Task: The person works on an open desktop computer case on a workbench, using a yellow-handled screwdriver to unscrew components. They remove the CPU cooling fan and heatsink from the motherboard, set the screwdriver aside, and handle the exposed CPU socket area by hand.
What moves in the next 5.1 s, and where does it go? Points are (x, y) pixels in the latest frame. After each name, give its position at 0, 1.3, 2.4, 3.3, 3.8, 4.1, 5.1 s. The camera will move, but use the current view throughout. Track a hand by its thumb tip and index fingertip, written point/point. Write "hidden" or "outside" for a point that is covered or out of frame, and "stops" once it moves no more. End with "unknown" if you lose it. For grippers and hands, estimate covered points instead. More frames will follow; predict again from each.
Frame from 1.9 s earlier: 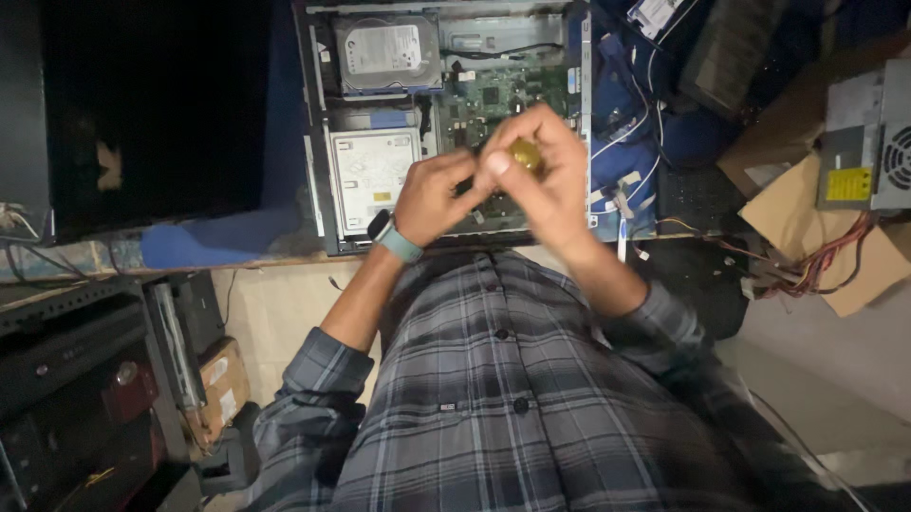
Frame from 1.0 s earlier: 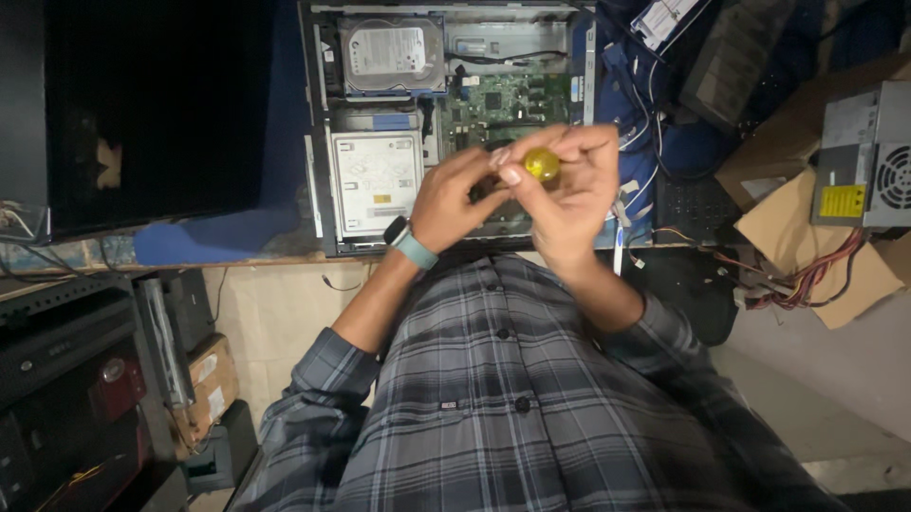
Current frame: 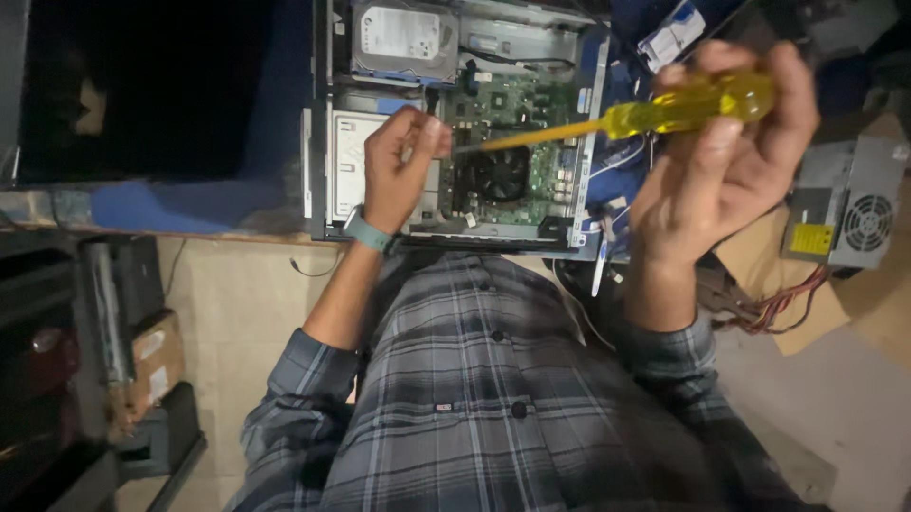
yellow-handled screwdriver: (626, 121) (572, 123) (534, 142) (528, 154) (566, 153) (568, 185) (518, 143)
left hand: (444, 127)/(447, 135) (519, 263)/(515, 223) (490, 229)/(488, 205) (494, 225)/(498, 200) (534, 171)/(535, 165) (524, 187)/(526, 179) (540, 170)/(548, 115)
right hand: (716, 125)/(776, 59) (615, 131)/(637, 90) (594, 127)/(592, 184) (586, 178)/(593, 214) (597, 140)/(591, 137) (555, 183)/(571, 194) (503, 128)/(504, 131)

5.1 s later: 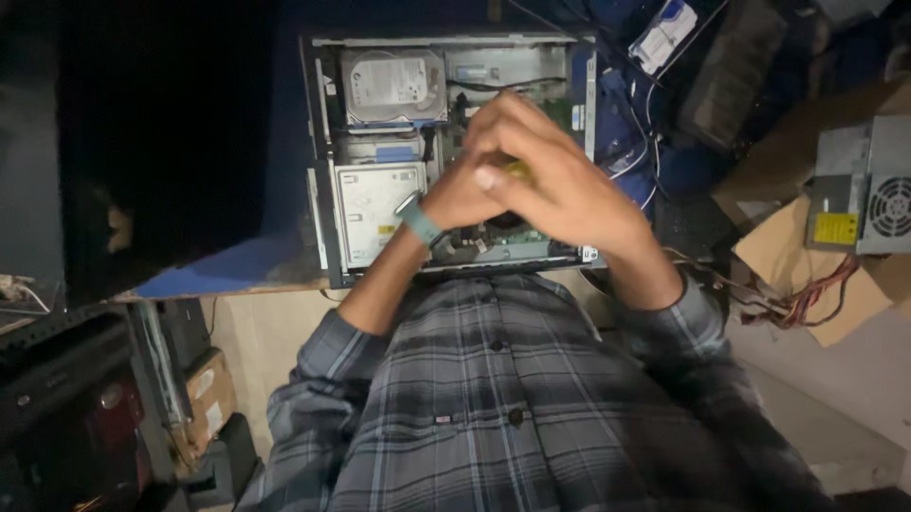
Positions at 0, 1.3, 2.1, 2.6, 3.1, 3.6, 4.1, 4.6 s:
yellow-handled screwdriver: (512, 171) (522, 151) (519, 153) (530, 147) (527, 146) (522, 148) (531, 137) (522, 151)
left hand: (541, 189)/(542, 132) (551, 167)/(546, 158) (551, 164)/(554, 147) (554, 161)/(562, 136) (551, 164)/(549, 149) (545, 160)/(544, 148) (545, 161)/(551, 141) (547, 165)/(544, 151)
right hand: (489, 170)/(494, 166) (557, 169)/(555, 144) (578, 173)/(556, 144) (560, 155)/(578, 127) (555, 179)/(566, 138) (558, 163)/(551, 142) (549, 157)/(566, 132) (539, 166)/(559, 143)

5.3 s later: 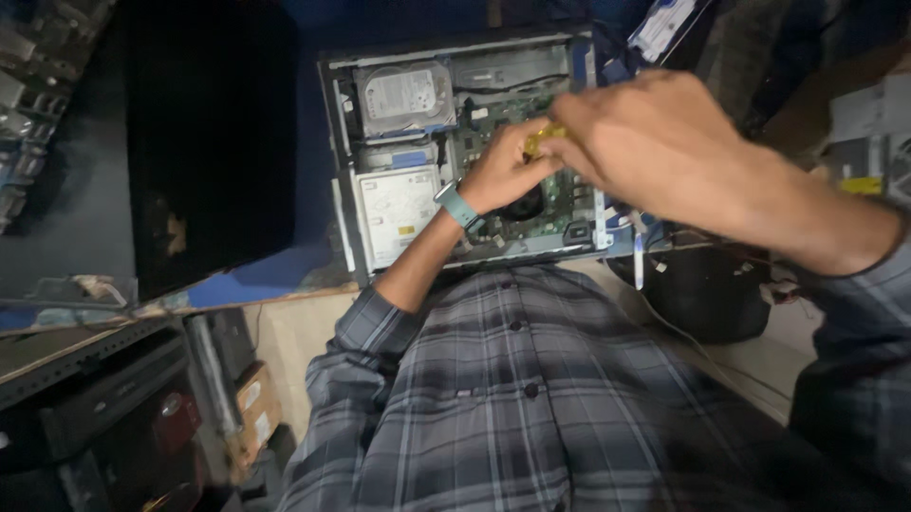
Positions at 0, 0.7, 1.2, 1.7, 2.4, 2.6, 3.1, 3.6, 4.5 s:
right hand: (562, 152)/(584, 128) (564, 149)/(573, 124) (564, 156)/(558, 125) (575, 156)/(567, 126) (559, 148)/(573, 105) (569, 151)/(569, 123) (584, 167)/(562, 132) (562, 165)/(555, 114) (571, 162)/(577, 133)

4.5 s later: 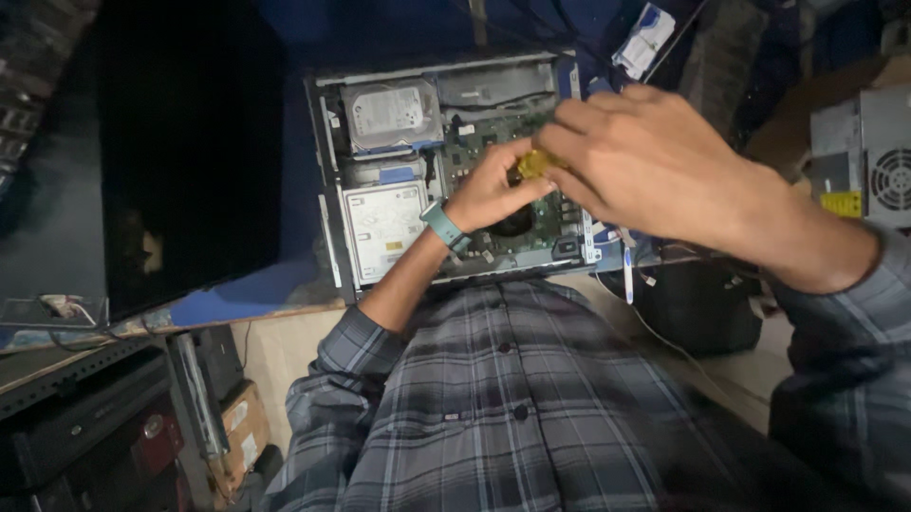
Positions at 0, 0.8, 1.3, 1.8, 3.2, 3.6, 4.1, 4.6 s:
yellow-handled screwdriver: (531, 165) (533, 162) (525, 163) (529, 168) (524, 165) (522, 166) (415, 174) (312, 262)
left hand: (551, 185)/(551, 168) (550, 186)/(557, 161) (552, 183)/(555, 166) (553, 189)/(552, 176) (550, 184)/(554, 167) (548, 182)/(544, 163) (467, 165)/(459, 178) (346, 233)/(351, 256)
right hand: (556, 178)/(562, 149) (553, 179)/(557, 138) (556, 192)/(541, 140) (536, 195)/(537, 142) (539, 205)/(530, 143) (558, 206)/(531, 168) (518, 207)/(540, 161) (486, 244)/(499, 179)

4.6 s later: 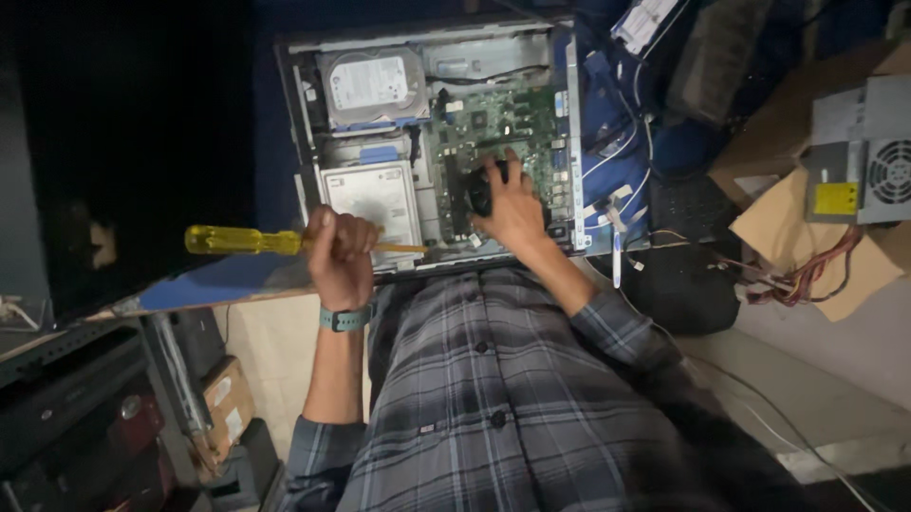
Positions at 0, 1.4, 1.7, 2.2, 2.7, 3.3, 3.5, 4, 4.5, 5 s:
yellow-handled screwdriver: (292, 243) (268, 240) (230, 246) (390, 208) (360, 222) (374, 207) (370, 203) (368, 195) (382, 198) (536, 238)
black CPU fan with heatsink: (495, 186) (517, 188) (527, 193) (518, 228) (552, 224) (650, 177) (634, 161) (621, 158) (631, 160) (631, 160)
left hand: (327, 214)/(333, 238) (279, 209)/(302, 242) (249, 238)/(280, 242) (429, 219)/(442, 198) (395, 230)/(412, 221) (409, 208)/(418, 191) (409, 198)/(416, 176) (408, 190)/(414, 171) (414, 204)/(397, 176) (505, 278)/(502, 234)
right hand: (474, 223)/(489, 156) (502, 204)/(539, 153) (534, 195)/(551, 156) (568, 208)/(527, 193) (565, 233)/(592, 199) (622, 184)/(678, 153) (603, 170)/(656, 136) (588, 167)/(645, 128) (540, 224)/(545, 209) (577, 215)/(551, 225)

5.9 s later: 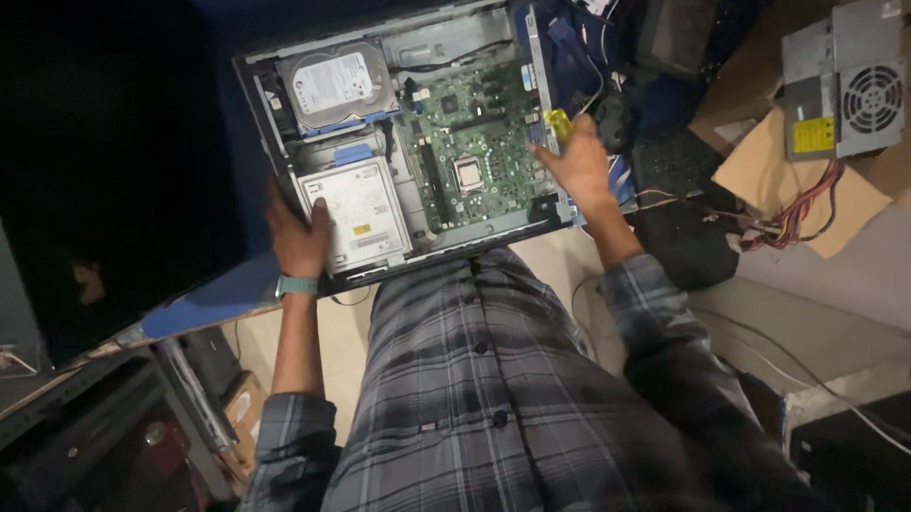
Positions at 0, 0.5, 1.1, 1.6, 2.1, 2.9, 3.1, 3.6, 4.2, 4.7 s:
yellow-handled screwdriver: (568, 141) (578, 190) (574, 191) (580, 182) (578, 192) (578, 191) (579, 190) (579, 189) (578, 190) (582, 197)
left hand: (322, 201)/(263, 174) (306, 184)/(268, 172) (298, 174)/(257, 163) (307, 185)/(267, 179) (303, 184)/(267, 174) (303, 187)/(269, 172) (303, 186)/(268, 173) (421, 185)/(421, 174) (444, 170)/(449, 154) (426, 171)/(428, 157)
right hand: (532, 149)/(575, 123) (541, 148)/(552, 130) (537, 161)/(546, 136) (542, 155)/(552, 128) (541, 166)/(550, 138) (543, 163)/(551, 141) (543, 161)/(551, 141) (542, 156)/(549, 139) (542, 152)/(548, 135) (552, 163)/(559, 145)

